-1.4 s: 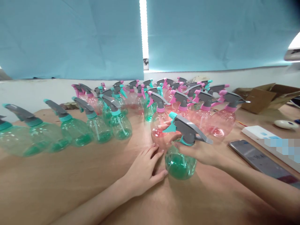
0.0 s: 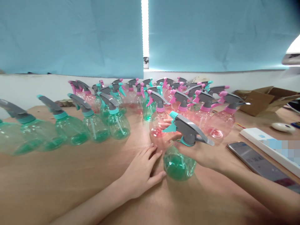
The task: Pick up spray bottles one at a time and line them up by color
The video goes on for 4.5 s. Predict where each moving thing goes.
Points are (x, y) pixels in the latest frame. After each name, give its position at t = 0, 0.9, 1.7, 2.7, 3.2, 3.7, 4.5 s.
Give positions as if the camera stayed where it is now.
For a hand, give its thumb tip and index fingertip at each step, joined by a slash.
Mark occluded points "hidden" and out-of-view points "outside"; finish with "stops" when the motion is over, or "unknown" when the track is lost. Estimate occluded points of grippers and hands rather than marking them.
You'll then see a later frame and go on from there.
green spray bottle: (181, 156) (181, 156) (181, 156) (182, 155) (183, 154) (138, 131) (139, 121)
left hand: (165, 175)/(163, 154) (165, 175)/(163, 153) (165, 176)/(163, 153) (165, 174)/(163, 153) (155, 173)/(155, 157) (127, 172)/(131, 162) (127, 172)/(132, 163)
right hand: (173, 142)/(170, 140) (175, 143)/(172, 147) (177, 144)/(181, 148) (171, 140)/(167, 139) (182, 155)/(183, 138) (131, 129)/(136, 122) (147, 126)/(151, 121)

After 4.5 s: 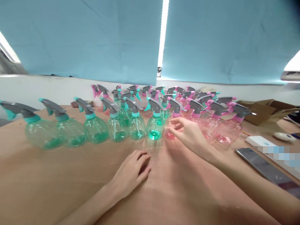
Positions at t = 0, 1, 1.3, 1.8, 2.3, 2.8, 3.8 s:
pink spray bottle: (174, 124) (185, 149) (204, 160) (208, 161) (208, 151) (204, 150) (202, 150)
left hand: (149, 167)/(152, 159) (187, 168)/(178, 138) (214, 185)/(195, 144) (206, 184)/(198, 151) (184, 177)/(183, 151) (184, 176)/(183, 151) (185, 175)/(185, 154)
right hand: (168, 127)/(169, 123) (187, 151)/(189, 140) (213, 166)/(202, 135) (208, 145)/(200, 134) (207, 137)/(215, 134) (198, 133)/(192, 117) (194, 137)/(190, 121)

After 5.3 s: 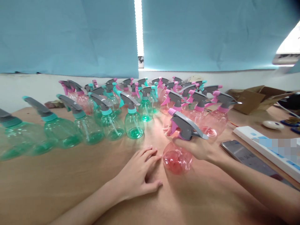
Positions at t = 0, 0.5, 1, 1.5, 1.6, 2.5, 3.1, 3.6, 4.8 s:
right hand: (177, 140)/(175, 135) (172, 138)/(163, 112) (171, 137)/(161, 128) (173, 138)/(171, 139) (173, 138)/(171, 139) (173, 139)/(163, 132) (172, 139)/(161, 133) (170, 138)/(159, 121) (171, 137)/(166, 136)

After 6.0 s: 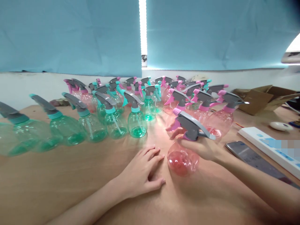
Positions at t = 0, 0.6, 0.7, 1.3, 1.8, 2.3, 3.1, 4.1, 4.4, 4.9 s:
pink spray bottle: (185, 154) (182, 150) (182, 150) (182, 150) (182, 150) (183, 151) (183, 151) (182, 150) (170, 142) (157, 124)
left hand: (164, 182)/(167, 158) (164, 183)/(167, 157) (164, 183)/(166, 156) (163, 182)/(166, 157) (164, 182)/(166, 157) (164, 182)/(166, 157) (164, 182)/(167, 157) (162, 178)/(163, 158) (150, 175)/(152, 159) (147, 173)/(150, 158)
right hand: (180, 140)/(172, 138) (172, 134)/(165, 120) (172, 135)/(165, 122) (173, 134)/(166, 123) (174, 135)/(167, 123) (178, 136)/(177, 135) (176, 137)/(167, 111) (182, 153)/(187, 131) (171, 147)/(174, 129) (156, 124)/(163, 114)

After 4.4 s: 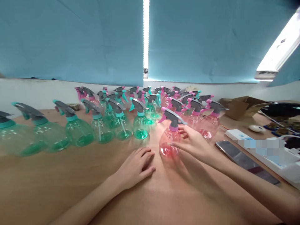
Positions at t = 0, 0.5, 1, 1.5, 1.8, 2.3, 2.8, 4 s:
pink spray bottle: (171, 139) (159, 126) (158, 124) stops
pink spray bottle: (178, 113) (178, 113) (178, 113) (178, 113) (177, 122) (180, 124) (182, 151) (183, 149)
right hand: (172, 143)/(174, 129) (158, 126)/(164, 118) (157, 122)/(162, 115) (182, 122)/(185, 120) (173, 122)/(181, 113) (175, 127)/(181, 120) (175, 156)/(173, 136) (180, 137)/(177, 133)

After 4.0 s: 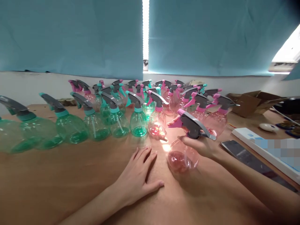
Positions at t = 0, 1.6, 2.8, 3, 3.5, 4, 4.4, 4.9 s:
pink spray bottle: (184, 153) (185, 146) (191, 152) (195, 152) (193, 153) (192, 152) (189, 153) (188, 153)
left hand: (163, 185)/(159, 155) (161, 180)/(158, 155) (153, 195)/(151, 168) (144, 201)/(141, 169) (145, 198)/(142, 172) (147, 197)/(144, 169) (154, 192)/(148, 166) (163, 164)/(161, 149)
right hand: (182, 137)/(178, 132) (177, 137)/(171, 135) (175, 137)/(169, 133) (177, 136)/(173, 134) (176, 137)/(167, 128) (176, 139)/(166, 131) (176, 138)/(168, 133) (176, 139)/(169, 136)

